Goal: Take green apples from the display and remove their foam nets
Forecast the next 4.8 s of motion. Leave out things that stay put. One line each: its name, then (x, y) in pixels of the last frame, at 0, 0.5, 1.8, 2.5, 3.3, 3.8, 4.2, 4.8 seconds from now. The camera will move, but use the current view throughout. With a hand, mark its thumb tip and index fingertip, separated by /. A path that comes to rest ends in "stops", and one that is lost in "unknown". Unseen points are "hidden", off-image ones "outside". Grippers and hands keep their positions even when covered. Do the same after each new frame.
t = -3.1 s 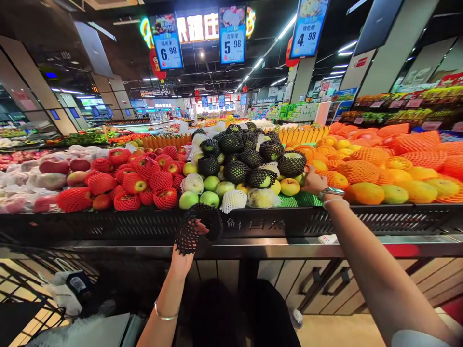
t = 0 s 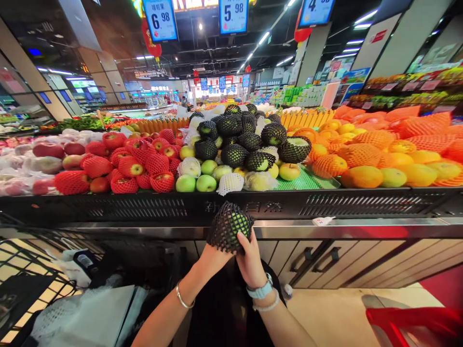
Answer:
green apple: (237, 227) (244, 238) (231, 247) (229, 238) (218, 237) (225, 240) (226, 243) (224, 246)
black foam net: (230, 227) (237, 242) (229, 250) (226, 241) (218, 236) (223, 240) (226, 244) (223, 246)
right hand: (238, 233)/(241, 217) (242, 246)/(253, 218) (231, 240)/(224, 226) (243, 251)/(243, 230) (231, 233)/(228, 218) (223, 240)/(228, 224) (245, 238)/(234, 234) (237, 244)/(228, 237)

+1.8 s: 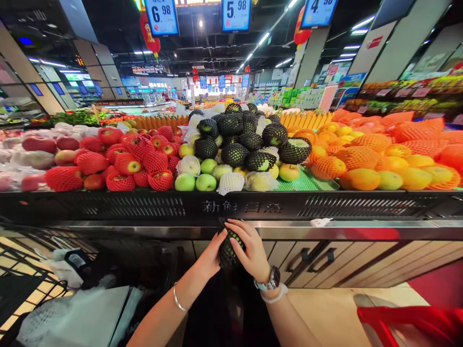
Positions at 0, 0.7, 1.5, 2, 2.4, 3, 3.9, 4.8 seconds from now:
green apple: (231, 247) (229, 238) (218, 236) (224, 240) (226, 243) (224, 247) stops
black foam net: (229, 250) (226, 241) (217, 236) (222, 240) (226, 244) (223, 246) (223, 251) (221, 250)
right hand: (231, 240)/(224, 226) (243, 251)/(243, 230) (232, 233)/(228, 217) (224, 240)/(228, 224) (245, 239)/(235, 234) (237, 244)/(229, 237) (241, 253)/(232, 229) (238, 239)/(225, 228)

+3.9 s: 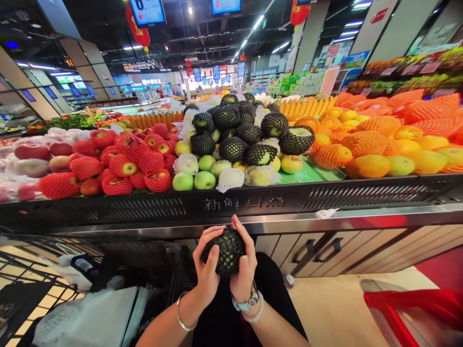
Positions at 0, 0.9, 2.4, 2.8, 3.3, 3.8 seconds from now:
green apple: (227, 253) (224, 251) (318, 164) (310, 171) (319, 172) (319, 172)
black foam net: (225, 253) (223, 251) (318, 164) (309, 171) (319, 172) (319, 172)
left hand: (215, 247)/(221, 233) (213, 248)/(220, 238) (235, 234)/(239, 232) (222, 229)/(223, 228) (167, 278)/(157, 287) unknown
right hand: (244, 255)/(233, 230) (241, 240)/(226, 228) (317, 161)/(325, 157) (312, 158)/(314, 164) (354, 180)/(353, 169) (280, 264)/(276, 265)

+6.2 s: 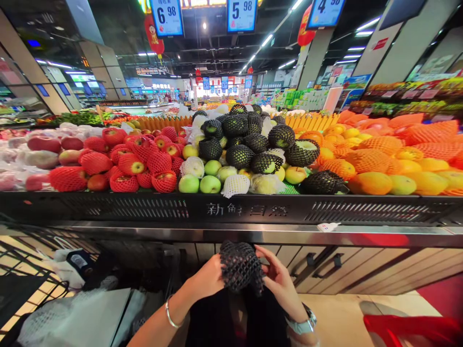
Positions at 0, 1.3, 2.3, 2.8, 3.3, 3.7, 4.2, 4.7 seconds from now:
green apple: (189, 184) (188, 186) (232, 200) (251, 215) (260, 246) (266, 242) (246, 232) (274, 240)
black foam net: (241, 267) (217, 226) (219, 231) (220, 235) (225, 244) (239, 284) (245, 251) (227, 242)
left hand: (238, 270)/(255, 268) (215, 247)/(221, 236) unknown
right hand: (259, 267)/(256, 249) (186, 181)/(187, 170) (232, 210)/(240, 180) (258, 215)/(259, 200) (276, 242)/(260, 225) (279, 231)/(258, 226) (260, 239)/(248, 236) (286, 242)/(278, 229)

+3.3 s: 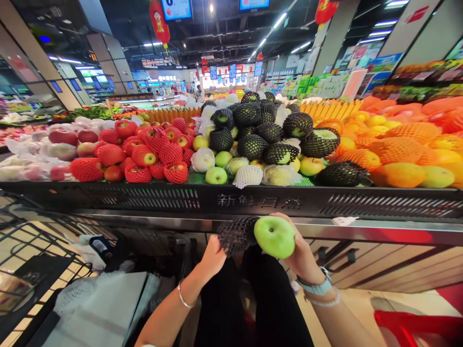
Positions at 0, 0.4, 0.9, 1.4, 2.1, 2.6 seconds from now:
green apple: (274, 236) (280, 233) (258, 223) (288, 231) (286, 237) (274, 244)
black foam net: (237, 234) (252, 272) (257, 241) (238, 233) (251, 253) (250, 251)
left hand: (232, 242)/(231, 246) (230, 221)/(245, 236) (239, 245)/(239, 241) (228, 241)/(234, 232) (252, 262)/(263, 260) (257, 258)/(267, 245)
right hand: (292, 232)/(274, 216) (294, 222)/(271, 217) (273, 230)/(260, 227) (301, 234)/(291, 221) (293, 240)/(296, 225) (274, 248)/(270, 229)

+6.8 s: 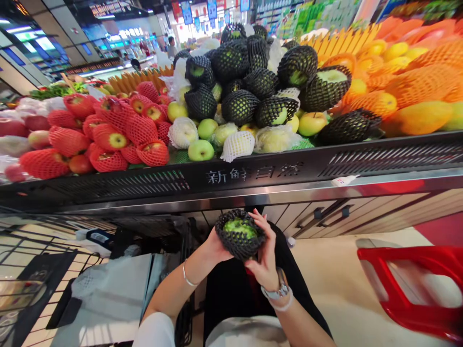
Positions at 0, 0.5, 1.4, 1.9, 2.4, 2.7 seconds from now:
black foam net: (239, 236) (244, 229) (235, 230) stops
right hand: (246, 262)/(254, 221) (260, 222)/(247, 208) (228, 245)/(224, 221) (239, 231)/(231, 229) (236, 249)/(226, 234) (245, 246)/(231, 241)

